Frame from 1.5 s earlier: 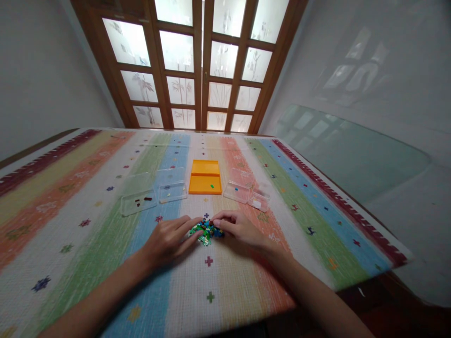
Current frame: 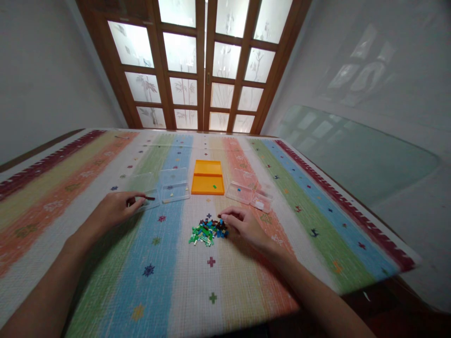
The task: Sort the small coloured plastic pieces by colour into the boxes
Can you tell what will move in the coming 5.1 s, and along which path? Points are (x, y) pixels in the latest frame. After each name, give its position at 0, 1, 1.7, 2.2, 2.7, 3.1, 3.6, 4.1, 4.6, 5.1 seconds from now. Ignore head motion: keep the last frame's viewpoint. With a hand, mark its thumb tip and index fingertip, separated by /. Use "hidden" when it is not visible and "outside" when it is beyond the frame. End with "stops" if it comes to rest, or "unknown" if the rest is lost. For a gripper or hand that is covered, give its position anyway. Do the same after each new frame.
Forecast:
small dark red plastic piece: hidden hidden (150, 192) (134, 202) stops
left hand: (142, 199)/(146, 200) (207, 244)/(208, 239) (150, 199)/(150, 195) (131, 203)/(132, 200) (166, 213)/(170, 209) (193, 232)/(199, 227) (198, 227)/(199, 231) (197, 227)/(198, 230) (200, 229)/(200, 232) (200, 230)/(199, 232)
right hand: (221, 218)/(218, 221) (210, 240)/(211, 244) (216, 225)/(216, 232) (217, 226)/(216, 232) (219, 224)/(215, 226) stops

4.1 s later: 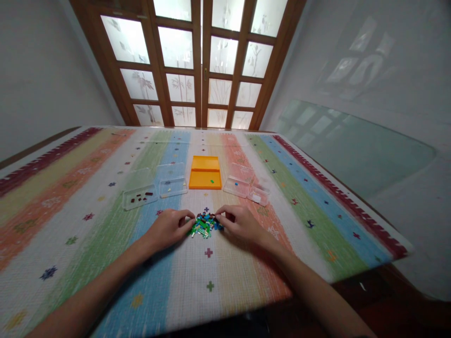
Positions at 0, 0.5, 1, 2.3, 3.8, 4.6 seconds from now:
left hand: (194, 220)/(196, 224) (197, 222)/(198, 225) (198, 224)/(197, 225) (179, 201)/(181, 201) (186, 232)/(191, 235) (189, 230)/(188, 235)

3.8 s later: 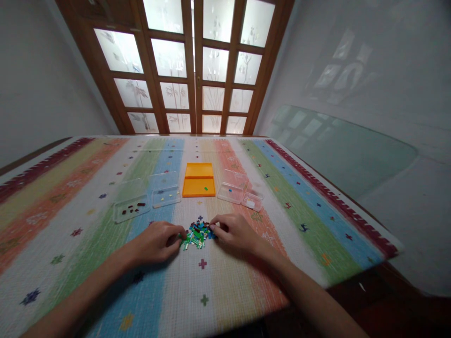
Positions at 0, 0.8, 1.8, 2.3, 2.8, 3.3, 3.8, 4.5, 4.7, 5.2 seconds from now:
small white plastic piece: hidden hidden (177, 232) (160, 191) hidden hidden hidden hidden hidden hidden
left hand: (180, 243)/(185, 245) (183, 240)/(182, 246) (181, 236)/(183, 239) (165, 194)/(165, 195) (174, 214)/(176, 214) (193, 251)/(189, 250) (182, 224)/(178, 227) (164, 193)/(164, 189) (166, 200)/(166, 197) (193, 248)/(192, 251)

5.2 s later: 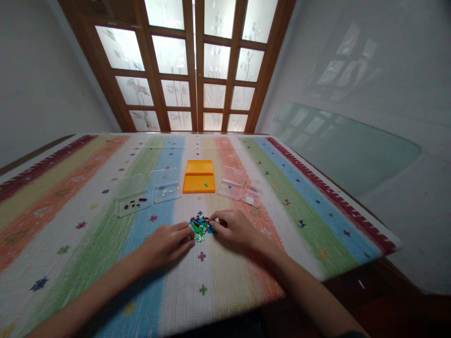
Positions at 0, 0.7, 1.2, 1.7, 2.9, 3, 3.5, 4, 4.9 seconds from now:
small pale plastic piece: hidden hidden (176, 210) (161, 187) hidden hidden hidden hidden hidden
green plastic piece: hidden hidden hidden hidden hidden hidden hidden (201, 204) (189, 185)
left hand: (192, 241)/(191, 245) (191, 238)/(194, 241) (179, 213)/(178, 214) (163, 189)/(163, 192) (179, 223)/(182, 223) stops
right hand: (212, 224)/(209, 226) (211, 223)/(209, 225) (213, 224)/(209, 225) (213, 223)/(210, 226) (200, 229)/(199, 231) (201, 229)/(199, 229) (201, 228)/(199, 227) (206, 207)/(204, 208) (204, 181)/(196, 176)

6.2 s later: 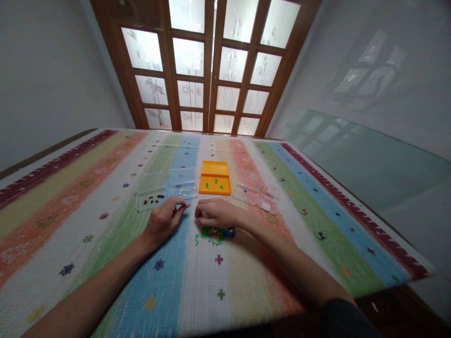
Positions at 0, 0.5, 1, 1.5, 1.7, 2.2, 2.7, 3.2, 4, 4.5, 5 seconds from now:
blue plastic piece: hidden hidden hidden hidden hidden hidden (231, 222) (244, 199) (250, 196) stops
blue plastic piece: hidden hidden hidden hidden hidden hidden hidden hidden hidden (235, 227) (255, 195)
left hand: (186, 207)/(185, 207) (191, 215)/(185, 222) (192, 214)/(192, 215) (195, 220)/(192, 222) (195, 220)/(193, 222) (189, 216)/(196, 213) (194, 220)/(197, 218) (195, 222)/(198, 220) (199, 224)/(202, 222) stops
right hand: (201, 220)/(198, 221) (220, 186)/(216, 186) (221, 184)/(216, 181) (237, 177)/(232, 178) (236, 200)/(230, 201) (234, 222)/(225, 222) (232, 225)/(227, 226) (247, 203)/(243, 202) (242, 229)/(239, 231) (241, 232)/(238, 233) (252, 198)/(250, 199)

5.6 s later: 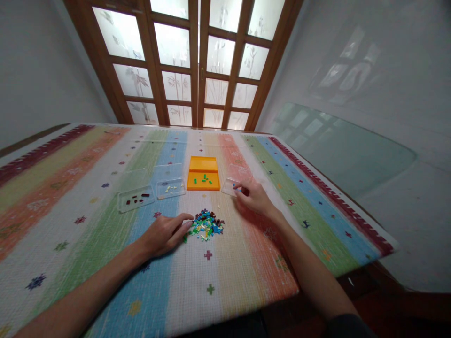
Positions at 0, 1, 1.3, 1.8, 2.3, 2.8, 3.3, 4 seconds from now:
blue plastic piece: hidden (217, 224) (230, 200) (233, 189) stops
blue plastic piece: hidden hidden hidden hidden hidden (216, 229) (222, 207) (238, 187)
right hand: (236, 194)/(233, 193) (220, 230)/(217, 234) (233, 201)/(230, 202) (239, 186)/(235, 186) (218, 233)/(213, 228) (216, 234)/(215, 236) (224, 210)/(223, 213) (240, 189)/(234, 188)

